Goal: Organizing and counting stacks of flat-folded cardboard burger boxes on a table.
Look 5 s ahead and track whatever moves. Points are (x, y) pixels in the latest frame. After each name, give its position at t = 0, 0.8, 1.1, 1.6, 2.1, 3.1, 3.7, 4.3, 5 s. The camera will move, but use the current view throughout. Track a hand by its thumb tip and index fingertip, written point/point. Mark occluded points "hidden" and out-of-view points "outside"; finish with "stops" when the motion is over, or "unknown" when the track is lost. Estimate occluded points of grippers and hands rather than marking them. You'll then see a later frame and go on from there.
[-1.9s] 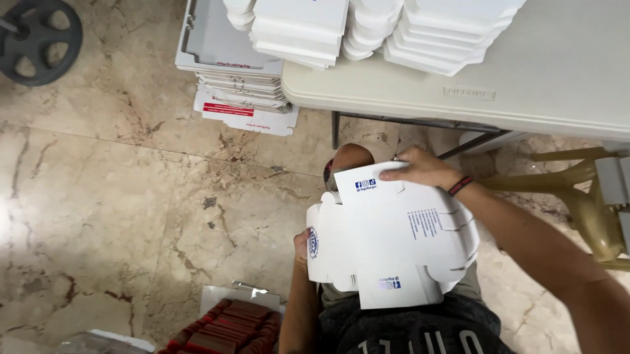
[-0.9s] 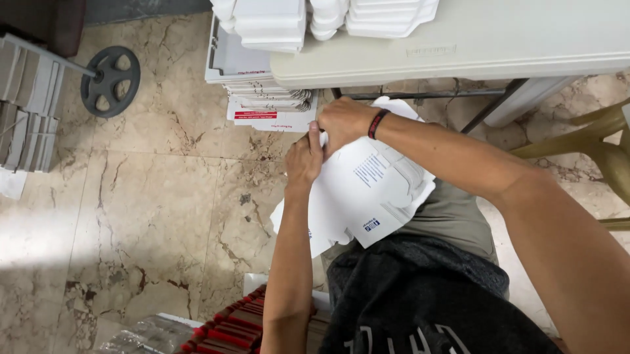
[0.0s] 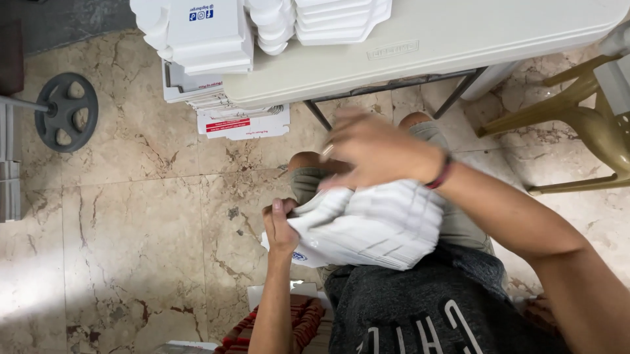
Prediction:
stack of flat white burger boxes: (356, 224) (368, 253) (369, 254) (364, 249) (367, 250) (368, 250) (365, 247) (373, 235) (370, 211)
left hand: (274, 202)/(299, 221) (263, 232)/(303, 245) (262, 234)/(301, 246) (267, 234)/(302, 241) (267, 238)/(301, 243) (272, 235)/(304, 244) (271, 235)/(304, 242) (270, 219)/(295, 233) (272, 180)/(291, 206)
right hand: (312, 190)/(331, 167) (419, 247)/(397, 243) (419, 242)/(393, 237) (418, 266)/(385, 233) (411, 249)/(378, 217) (417, 263)/(379, 231) (415, 269)/(379, 235) (411, 242)/(378, 213) (399, 177)/(379, 173)

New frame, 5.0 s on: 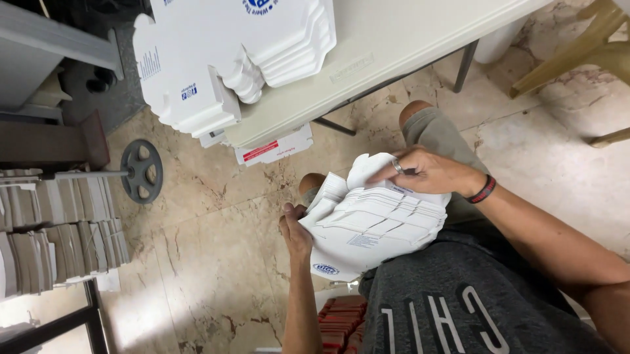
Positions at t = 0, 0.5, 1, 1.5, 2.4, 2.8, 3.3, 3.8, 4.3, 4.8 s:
left hand: (283, 204)/(307, 222) (272, 228)/(301, 234) (273, 231)/(301, 234) (275, 224)/(301, 231) (277, 228)/(299, 227) (276, 228)/(297, 227) (276, 226)/(297, 226) (276, 228)/(298, 229) (277, 226)/(304, 232) (279, 232)/(293, 228)
right hand: (384, 183)/(363, 183) (370, 213)/(351, 198) (373, 210)/(353, 198) (378, 217)/(354, 198) (378, 218)/(356, 199) (379, 215)/(357, 198) (386, 224)/(363, 197) (383, 224)/(360, 199) (379, 197)/(352, 202) (382, 228)/(356, 203)

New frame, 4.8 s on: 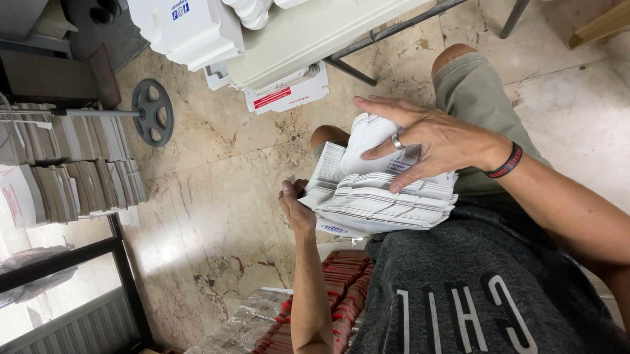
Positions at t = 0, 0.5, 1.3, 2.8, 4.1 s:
left hand: (283, 185)/(299, 182) (283, 188)/(309, 185) (283, 184)/(308, 182) (285, 180)/(310, 184) (285, 185)/(313, 185)
right hand: (393, 190)/(368, 161) (395, 192)/(370, 162) (392, 162)/(363, 164) (386, 165)/(352, 167) (390, 173)/(362, 180)

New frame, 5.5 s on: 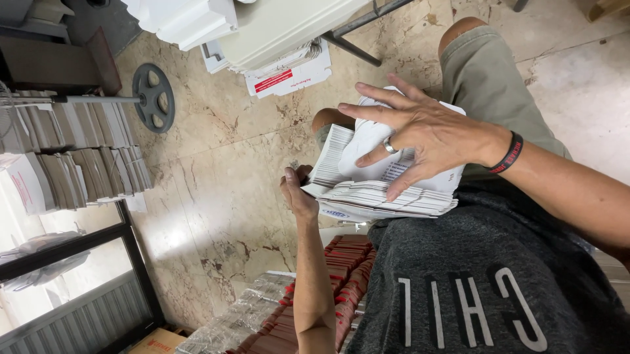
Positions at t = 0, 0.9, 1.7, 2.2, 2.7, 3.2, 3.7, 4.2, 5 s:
left hand: (287, 171)/(312, 170) (288, 171)/(319, 177) (287, 172)/(315, 172) (288, 173)/(320, 179) (288, 174)/(320, 184) (289, 171)/(321, 178) (289, 173)/(318, 188) stops
right hand: (392, 202)/(362, 169) (379, 159)/(359, 167) (396, 197)/(366, 169) (395, 193)/(366, 172) (395, 192)/(367, 171) (388, 203)/(363, 175) (394, 200)/(365, 175) (383, 173)/(364, 176) (385, 172)/(353, 162)

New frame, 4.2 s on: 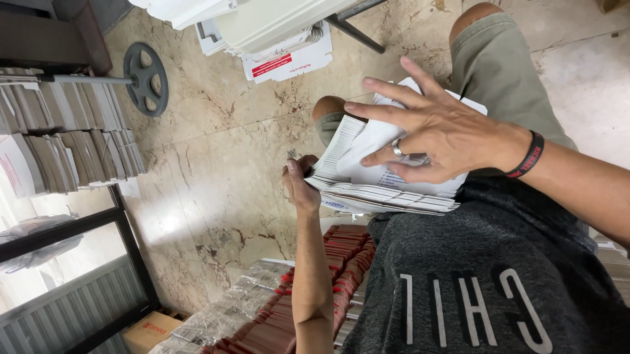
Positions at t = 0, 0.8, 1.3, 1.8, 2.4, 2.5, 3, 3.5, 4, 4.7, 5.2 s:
right hand: (390, 163)/(369, 166) (391, 161)/(359, 150) (395, 207)/(365, 171) (396, 199)/(367, 177) (396, 196)/(368, 177) (387, 182)/(375, 172) (384, 176)/(378, 173) (381, 164)/(383, 167) (389, 201)/(360, 172) (382, 156)/(343, 174) (383, 206)/(359, 173)

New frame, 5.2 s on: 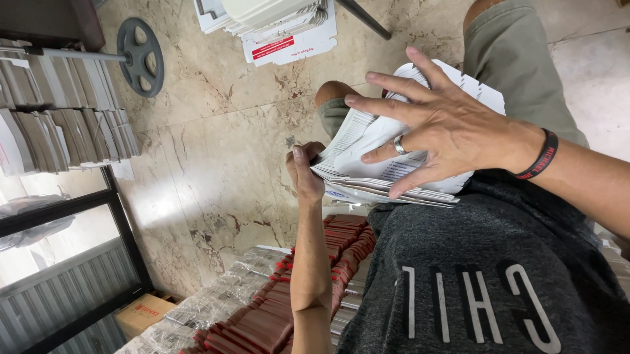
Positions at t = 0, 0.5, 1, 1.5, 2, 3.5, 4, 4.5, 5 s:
stack of flat white burger boxes: (396, 149) (395, 144) (394, 128) (403, 114) (425, 86) (392, 123) (404, 116) (410, 110) (437, 106)
single flat white burger box: hidden hidden hidden (389, 108) (390, 117) outside stops
left hand: (298, 149)/(322, 167) (316, 108)/(341, 122) (405, 33)/(404, 30) (352, 88)/(353, 57) (333, 144)/(350, 100) (264, 70)/(270, 66) unknown
right hand: (392, 197)/(368, 161) (397, 142)/(385, 125) (444, 107)/(429, 96) (468, 93)/(454, 61) (545, 122)/outside (463, 84)/(489, 28) (492, 46)/(536, 23) (580, 54)/(596, 11) (576, 108)/(607, 45)

